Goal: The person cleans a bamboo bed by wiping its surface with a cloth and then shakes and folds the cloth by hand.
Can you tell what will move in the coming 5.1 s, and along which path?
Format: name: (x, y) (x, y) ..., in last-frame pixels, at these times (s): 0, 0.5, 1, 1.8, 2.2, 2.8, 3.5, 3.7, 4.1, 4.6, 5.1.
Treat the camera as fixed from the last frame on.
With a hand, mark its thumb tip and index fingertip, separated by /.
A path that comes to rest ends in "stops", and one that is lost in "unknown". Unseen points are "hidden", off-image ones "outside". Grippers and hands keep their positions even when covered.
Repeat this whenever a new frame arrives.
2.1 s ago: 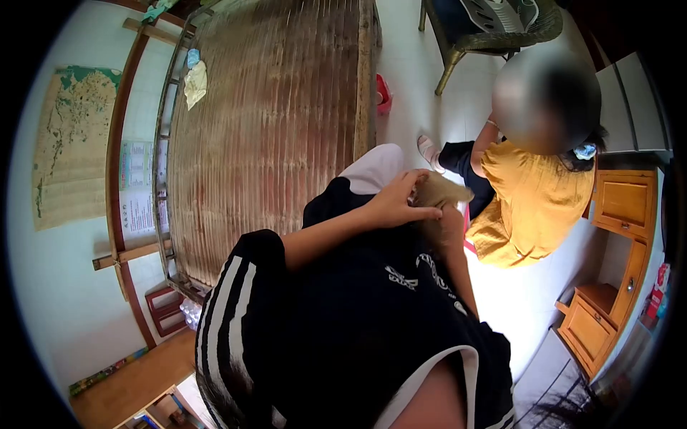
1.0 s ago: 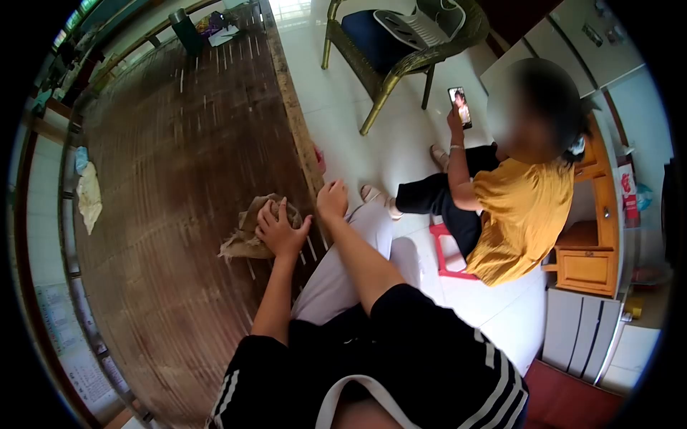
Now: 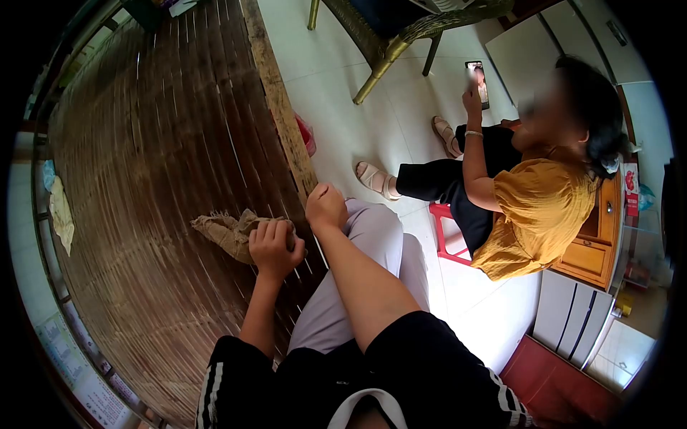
tan cleaning cloth: (236, 234) (210, 155) (244, 258) (215, 174) (222, 170) (233, 165) stops
left hand: (293, 233)/(286, 228) (252, 108)/(246, 113) (300, 251)/(294, 253) (271, 137)/(263, 132) (185, 303)/(144, 110) (111, 323)/(83, 249) (98, 309)/(81, 243) (137, 257)/(137, 184) (517, 367)/(563, 345) unknown

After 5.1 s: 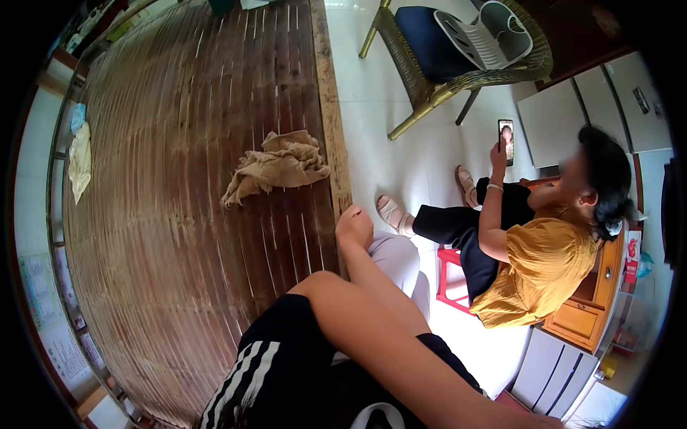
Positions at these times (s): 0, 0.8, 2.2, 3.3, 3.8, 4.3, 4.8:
tan cleaning cloth: (279, 166) (279, 166) (279, 166) (279, 166) (279, 166) (284, 160) (290, 147)

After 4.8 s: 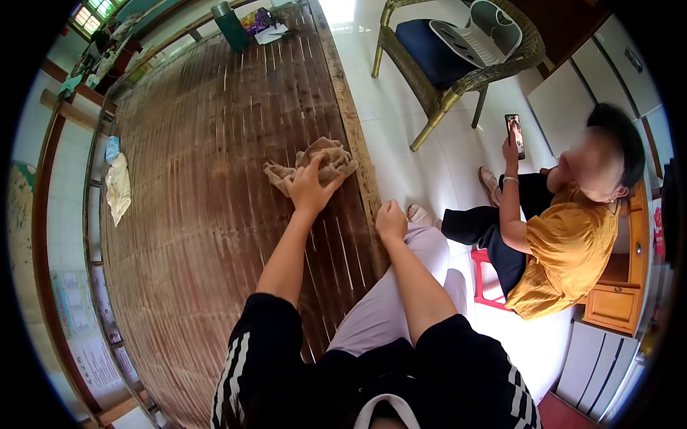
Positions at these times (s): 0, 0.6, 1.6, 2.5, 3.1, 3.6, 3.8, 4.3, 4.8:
tan cleaning cloth: (320, 162) (336, 247) (333, 277) (329, 202) (332, 200) (331, 152) (334, 209) (329, 237) (321, 166)
left hand: (341, 178)/(323, 161) (338, 255)/(328, 241) (353, 280)/(339, 278) (347, 208)/(336, 204) (350, 194)/(338, 194) (344, 153)/(333, 153) (356, 220)/(346, 216) (348, 242)/(337, 240) (333, 171)/(322, 170)

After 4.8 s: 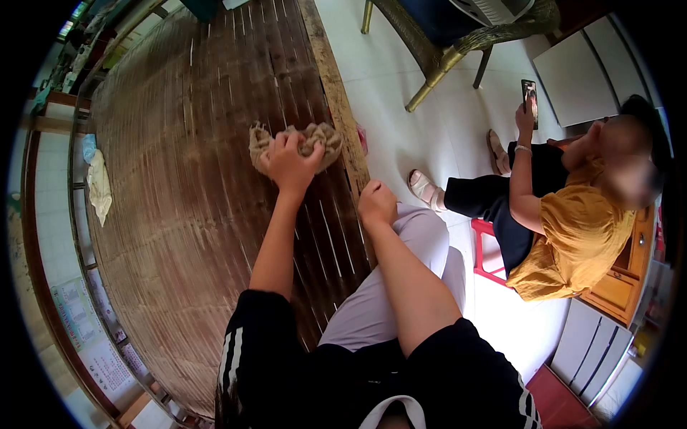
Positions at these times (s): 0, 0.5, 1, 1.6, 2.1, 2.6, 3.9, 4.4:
tan cleaning cloth: (298, 143) (313, 230) (293, 124) (312, 227) (301, 140) (315, 279) (264, 300) (264, 300)
left hand: (315, 145)/(301, 145) (332, 232)/(320, 231) (311, 121)/(297, 123) (330, 228)/(318, 225) (318, 140)/(303, 138) (336, 283)/(321, 279) (147, 333)/(136, 304) unknown
right hand: (378, 180)/(372, 189) (377, 181)/(372, 191) (377, 176)/(371, 187) (379, 176)/(373, 185) (379, 175)/(372, 185) (377, 185)/(374, 190) (495, 300)/(487, 291) unknown

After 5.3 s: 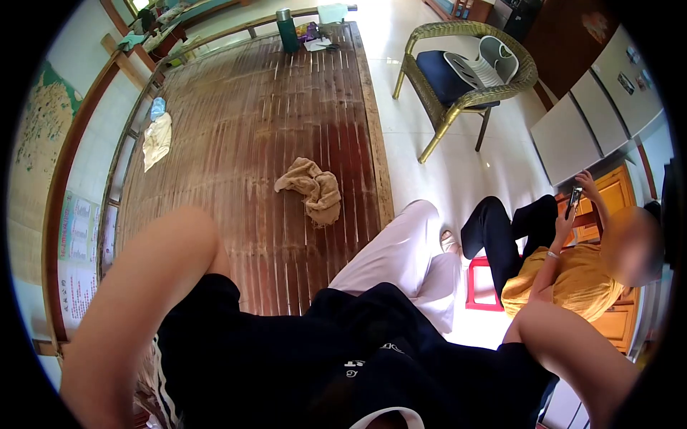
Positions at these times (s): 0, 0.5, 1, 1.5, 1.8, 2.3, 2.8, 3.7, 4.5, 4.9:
tan cleaning cloth: (311, 189) (315, 191) (311, 244) (318, 134) (317, 156) (313, 194) (334, 131) (348, 126) (319, 183) (346, 126)

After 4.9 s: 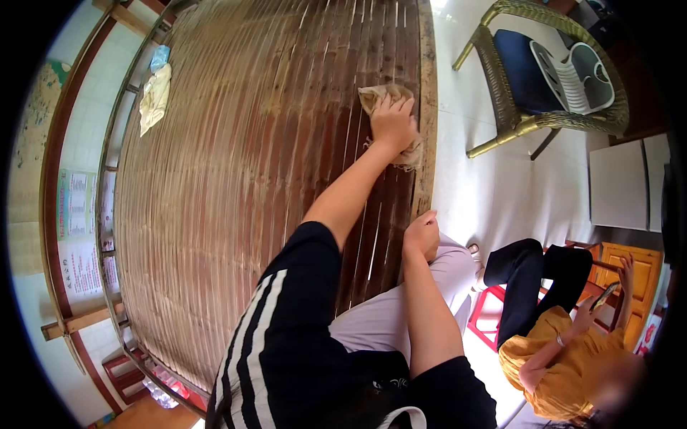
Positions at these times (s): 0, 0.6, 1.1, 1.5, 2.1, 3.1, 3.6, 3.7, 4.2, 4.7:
tan cleaning cloth: (391, 120) (371, 248) (396, 243) (423, 261) (390, 275) (380, 286) (378, 282) (377, 282) stops
left hand: (411, 118)/(411, 98) (378, 251)/(386, 242) (408, 264)/(414, 265) (441, 300)/(445, 303) (387, 286)/(392, 264) (382, 277)/(382, 268) (370, 269)/(374, 260) (364, 269)/(370, 257) (382, 278)/(384, 261) (386, 286)/(391, 269)
right hand: (436, 209)/(422, 221) (420, 214)/(422, 209) (406, 236)/(404, 221) (410, 242)/(406, 222) (405, 264)/(401, 256) (396, 261)/(394, 266) (404, 260)/(400, 268) (409, 259)/(405, 267) (402, 266)/(401, 260) (393, 268)/(390, 260)

